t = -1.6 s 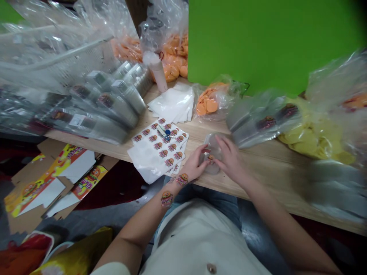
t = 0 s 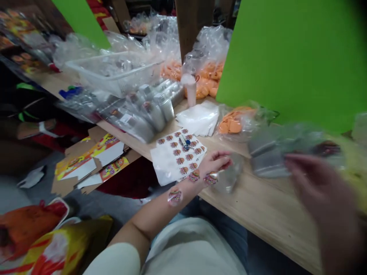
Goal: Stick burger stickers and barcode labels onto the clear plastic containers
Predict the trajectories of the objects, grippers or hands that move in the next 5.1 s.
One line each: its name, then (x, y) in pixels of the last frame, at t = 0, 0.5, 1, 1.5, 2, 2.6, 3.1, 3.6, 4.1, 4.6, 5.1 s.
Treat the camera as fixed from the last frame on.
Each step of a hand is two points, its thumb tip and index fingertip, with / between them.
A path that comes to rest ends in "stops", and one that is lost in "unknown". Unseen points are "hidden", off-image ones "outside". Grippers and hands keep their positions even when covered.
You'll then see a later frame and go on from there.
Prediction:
clear plastic container: (228, 171) (225, 170) (230, 172) (230, 172) (230, 169) (240, 172) (243, 166) (306, 146) hidden hidden hidden
round burger sticker: (175, 197) (172, 196) (177, 205) (178, 205) (174, 204) (176, 198) (174, 200) (175, 201) (183, 203) (159, 217) (175, 207)
round burger sticker: (210, 180) (190, 178) (193, 190) (194, 190) (191, 188) (196, 182) (194, 183) (198, 186) (208, 189) (223, 180) (229, 175)
round burger sticker: (194, 176) (178, 178) (184, 187) hidden hidden hidden hidden (187, 182) (195, 185) (189, 187) (183, 189)
left hand: (232, 158)/(230, 155) (220, 162)/(226, 157) (226, 192)/(227, 166) (228, 183)/(228, 165) (221, 173)/(219, 160) (243, 185)/(236, 183) (244, 186)/(238, 180) (236, 175)/(237, 167) (235, 179)/(239, 176) (226, 189)/(218, 164) (223, 187)/(224, 163)

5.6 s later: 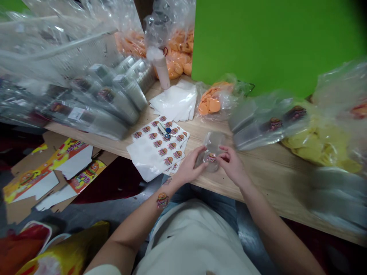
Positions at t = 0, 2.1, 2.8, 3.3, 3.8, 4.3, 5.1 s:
clear plastic container: hidden (210, 147) (213, 151) (213, 151) (211, 149) (220, 148) (291, 109)
round burger sticker: (162, 200) (165, 197) (162, 194) (167, 194) (155, 201) (153, 197) (171, 192)
round burger sticker: (168, 181) hidden (213, 156) (212, 157) (212, 154) (226, 163) (299, 111)
left hand: (208, 164)/(207, 147) (202, 164)/(205, 167) (209, 168)/(208, 146) (209, 157)/(208, 145) (201, 152)/(198, 142) (222, 166)/(218, 162) (207, 145)/(201, 144)
right hand: (216, 157)/(218, 148) (198, 181)/(195, 182) (214, 153)/(209, 141) (213, 152)/(208, 141) (209, 165)/(214, 143) (221, 174)/(223, 154) (303, 122)/(301, 100)

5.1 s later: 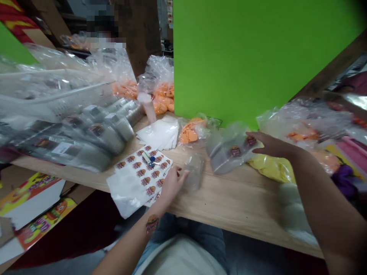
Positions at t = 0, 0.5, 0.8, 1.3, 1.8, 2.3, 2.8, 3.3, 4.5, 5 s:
clear plastic container: (192, 172) (189, 165) (180, 165) (181, 164) (196, 161) (196, 189) (193, 191) (193, 188) (192, 186) (268, 133)
round burger sticker: (152, 224) (155, 216) (188, 199) (210, 175) (221, 188) (205, 185) (203, 194) (192, 197) (193, 192) (268, 134)
left hand: (188, 171)/(183, 169) (197, 170)/(196, 165) (185, 172)/(185, 164) (184, 180)/(182, 164) (193, 177)/(199, 161) (197, 216)/(192, 184) (192, 208)/(187, 180) (189, 210)/(190, 186) (184, 192)/(187, 187) (193, 197)/(196, 188)
right hand: (255, 148)/(250, 133) (160, 211)/(155, 205) (190, 202)/(186, 200) (215, 180)/(214, 173) (224, 189)/(221, 183) (209, 187)/(206, 180) (205, 193)/(206, 181) (196, 193)/(193, 181) (193, 204)/(199, 179) (259, 146)/(259, 130)

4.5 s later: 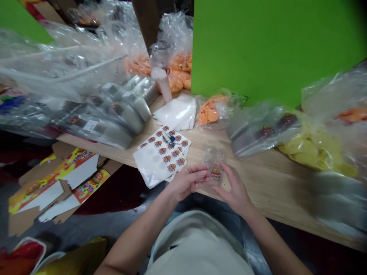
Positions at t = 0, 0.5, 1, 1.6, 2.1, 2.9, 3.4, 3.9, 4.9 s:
clear plastic container: (213, 167) (321, 106) hidden hidden hidden hidden hidden hidden hidden
burger sticker sheet: (157, 158) (157, 158) (157, 158) (153, 161) (150, 161) (147, 164) (147, 163) (145, 167) (148, 175)
small blue and silver tool: (169, 139) (169, 139) (169, 139) (169, 137) (166, 139) (161, 140) stops
round burger sticker: (215, 173) (321, 109) hidden hidden hidden hidden hidden hidden hidden
round burger sticker: hidden hidden hidden hidden hidden (158, 178) (166, 174) (138, 200) (145, 199)
left hand: (205, 173)/(207, 168) (214, 177)/(217, 169) (196, 174)/(199, 165) (146, 178)/(146, 180) (137, 183)/(139, 180) (159, 182)/(160, 180) (159, 182)/(162, 179) (158, 179)/(161, 180) (152, 175)/(151, 171)
right hand: (214, 184)/(221, 161) (303, 125)/(306, 103) unknown

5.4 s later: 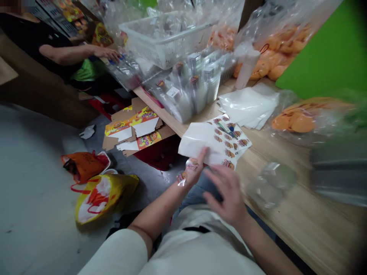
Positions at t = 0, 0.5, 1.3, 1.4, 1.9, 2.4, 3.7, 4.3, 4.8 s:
burger sticker sheet: (206, 145) (207, 166) (209, 177) (208, 179) (209, 185) (214, 189) (225, 172) (218, 178) (212, 182)
round burger sticker: (182, 179) (139, 162) (167, 166) (166, 168) (168, 170) (169, 171) (174, 170) (165, 146) (178, 169)
round burger sticker: (193, 164) (192, 163) (192, 161) (192, 163) (193, 167) (193, 168) (197, 169) (188, 147) (203, 167)
round burger sticker: hidden hidden hidden hidden hidden hidden (195, 156) (188, 136) (201, 153)
left hand: (206, 150)/(207, 149) (170, 127)/(184, 137) (220, 157)/(213, 163) (221, 158)/(212, 164) (222, 159)/(214, 166) (222, 160)/(215, 166) (221, 167)/(222, 167) (215, 159)/(217, 158) (238, 165)/(229, 167)
right hand: (208, 186)/(210, 167) (242, 155)/(241, 138) (227, 157)/(221, 153) (228, 156)/(222, 153) (227, 158)/(222, 157) (228, 161)/(222, 155) (217, 168)/(218, 139) (234, 159)/(235, 132) (242, 161)/(236, 155)

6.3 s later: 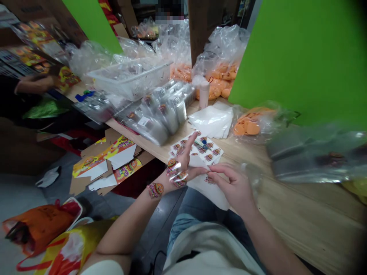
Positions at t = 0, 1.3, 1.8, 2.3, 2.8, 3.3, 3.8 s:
burger sticker sheet: (208, 185) (208, 195) (198, 202) (202, 197) (197, 194) (197, 175) (194, 184)
round burger sticker: (155, 190) (160, 190) (163, 193) (146, 178) (147, 191) (161, 187) (163, 186)
round burger sticker: (179, 179) (183, 177) (188, 187) (171, 172) (172, 183) (185, 176) (190, 181)
round burger sticker: (174, 166) (176, 165) (185, 173) (167, 159) (167, 170) (179, 166) (186, 170)
left hand: (210, 172)/(195, 132) (211, 169)/(197, 134) (213, 182)/(216, 150) (201, 175)/(198, 138) (199, 173)/(189, 137) (202, 168)/(198, 140) (204, 176)/(211, 147)
right hand: (210, 173)/(208, 170) (213, 171)/(209, 171) (221, 157)/(218, 149) (220, 165)/(215, 153) (203, 177)/(198, 170) (237, 150)/(233, 147) (224, 155)/(221, 138)

